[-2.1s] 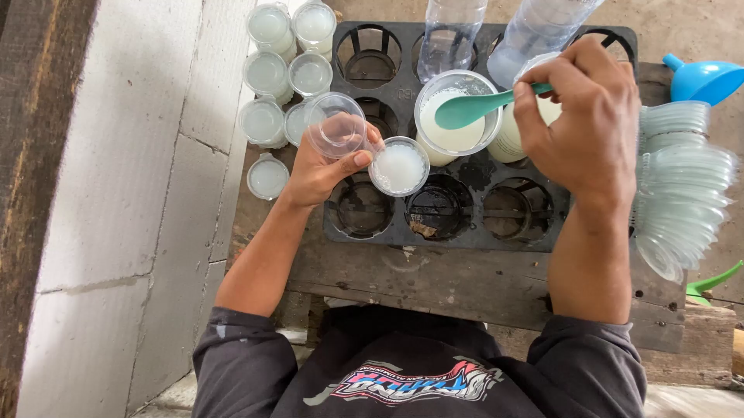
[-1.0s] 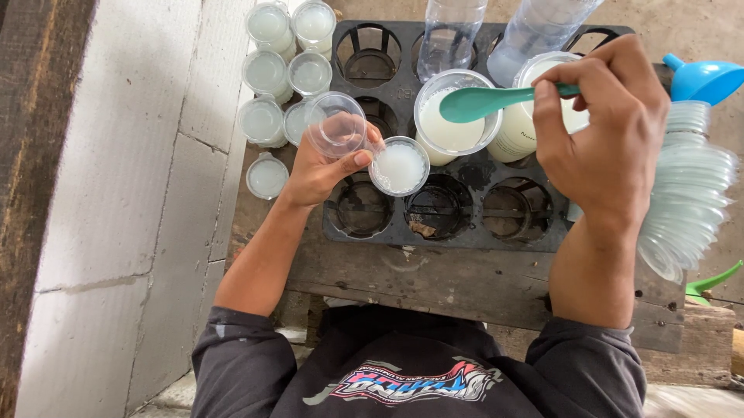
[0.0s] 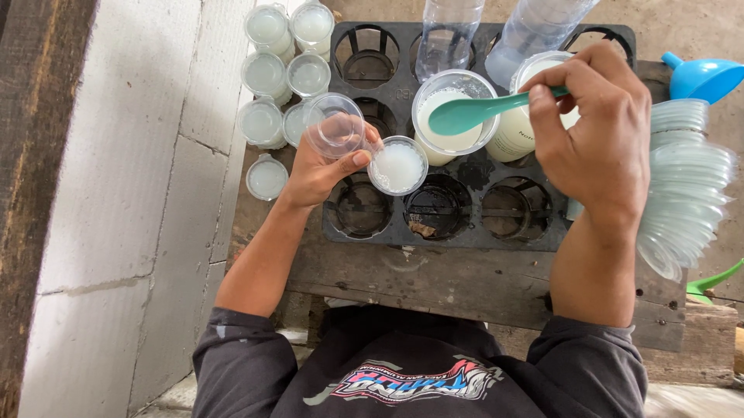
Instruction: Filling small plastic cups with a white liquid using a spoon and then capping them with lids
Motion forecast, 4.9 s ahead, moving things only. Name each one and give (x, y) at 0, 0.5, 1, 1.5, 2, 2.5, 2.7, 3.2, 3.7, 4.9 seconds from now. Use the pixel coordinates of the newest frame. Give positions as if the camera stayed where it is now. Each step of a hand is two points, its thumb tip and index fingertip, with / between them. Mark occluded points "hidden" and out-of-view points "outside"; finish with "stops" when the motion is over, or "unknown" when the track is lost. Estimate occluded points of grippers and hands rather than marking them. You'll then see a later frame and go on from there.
green plastic spoon: (479, 109) (427, 137) (479, 103) (473, 107) (464, 124) (446, 124) (477, 102) (460, 116) (478, 115) (481, 101)
right hand: (542, 86)/(528, 89) (482, 115)/(471, 106) (533, 84)/(531, 79) (522, 88)/(520, 85) (525, 98)/(514, 100) (505, 102)/(499, 99) (536, 83)/(527, 86) (504, 95)/(503, 94) (539, 89)/(529, 93) (536, 86)/(529, 82)

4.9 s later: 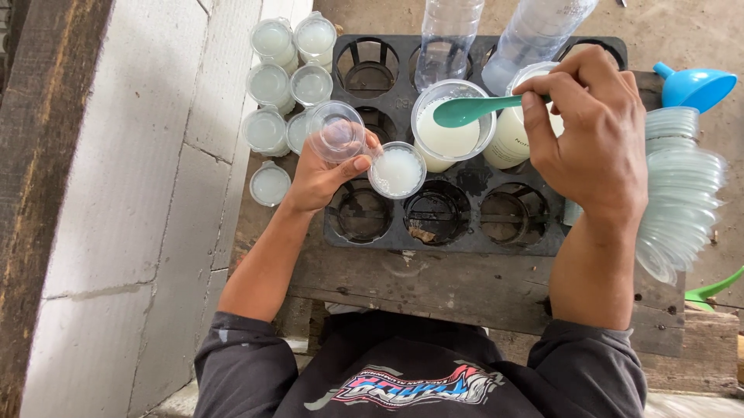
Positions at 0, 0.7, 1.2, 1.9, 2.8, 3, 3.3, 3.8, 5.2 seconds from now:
green plastic spoon: (477, 108) (469, 118) (454, 134) (482, 107) (462, 117) (475, 112) (453, 131) (420, 139) (458, 129)
right hand: (529, 94)/(523, 90) (517, 99)/(516, 96) (510, 106)/(499, 111) (542, 92)/(534, 90) (506, 98)/(505, 99) (527, 93)/(522, 91) (505, 108)/(504, 108) (470, 125)/(467, 116) (514, 105)/(508, 109)

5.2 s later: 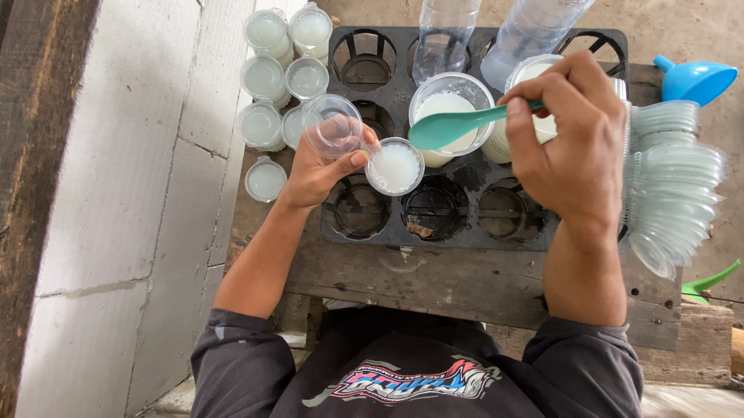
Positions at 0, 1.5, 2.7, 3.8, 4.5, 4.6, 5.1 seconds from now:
green plastic spoon: (458, 123) (473, 110) (475, 105) (454, 128) (483, 98) (477, 105) (461, 114)
right hand: (515, 98)/(509, 103) (524, 86)/(523, 87) (526, 85)/(529, 88) (512, 98)/(508, 100) (537, 81)/(532, 83) (526, 88)/(525, 86) (499, 92)/(503, 95)

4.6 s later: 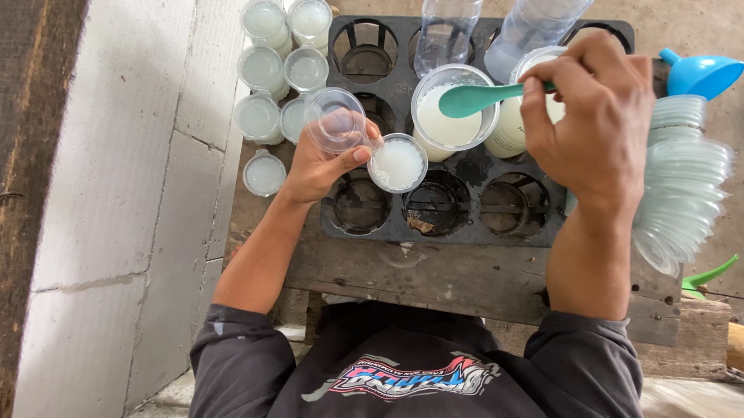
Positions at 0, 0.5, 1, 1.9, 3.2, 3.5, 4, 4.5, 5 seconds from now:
green plastic spoon: (481, 98) (464, 106) (477, 103) (482, 89) (436, 132) (430, 130) (488, 88) (475, 104) (473, 105)
right hand: (532, 80)/(531, 77) (504, 84)/(508, 87) (537, 76)/(528, 81) (537, 67)/(532, 66) (490, 98)/(480, 97) (486, 103)/(477, 99) (549, 70)/(538, 66) (533, 74)/(515, 77) (532, 74)/(514, 78)

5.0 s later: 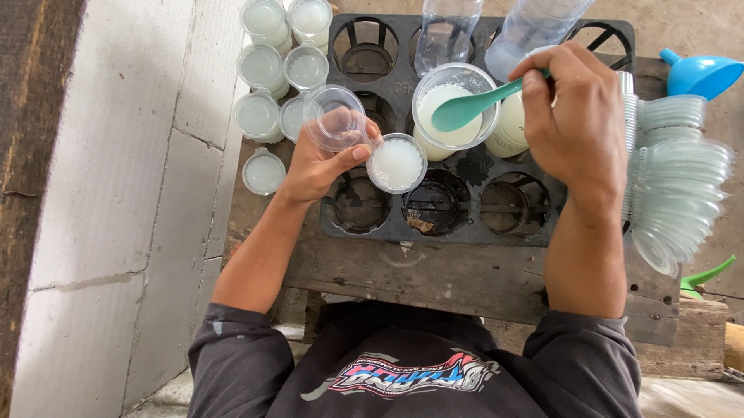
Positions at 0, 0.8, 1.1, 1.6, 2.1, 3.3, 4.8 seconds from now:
green plastic spoon: (474, 104) (437, 137) (452, 119) (482, 99) (483, 101) (489, 93) (427, 136)
right hand: (534, 73)/(516, 78) (497, 106)/(484, 105) (524, 88)/(508, 89) (540, 69)/(523, 76) (544, 67)/(530, 74) (563, 63)/(543, 68) (484, 115)/(471, 114)

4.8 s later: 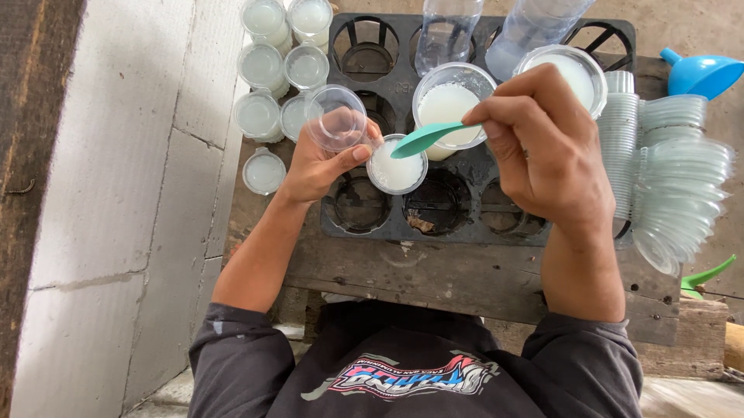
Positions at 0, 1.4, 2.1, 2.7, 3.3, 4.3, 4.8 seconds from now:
green plastic spoon: (428, 136) (482, 101) (432, 133) (482, 91) (468, 105) (453, 124) (448, 119)
right hand: (486, 115)/(472, 114) (552, 68)/(530, 76) (497, 106)/(486, 107) (546, 62)/(530, 67) (521, 76)/(509, 80) (526, 83)/(503, 94) (519, 86)/(504, 89)

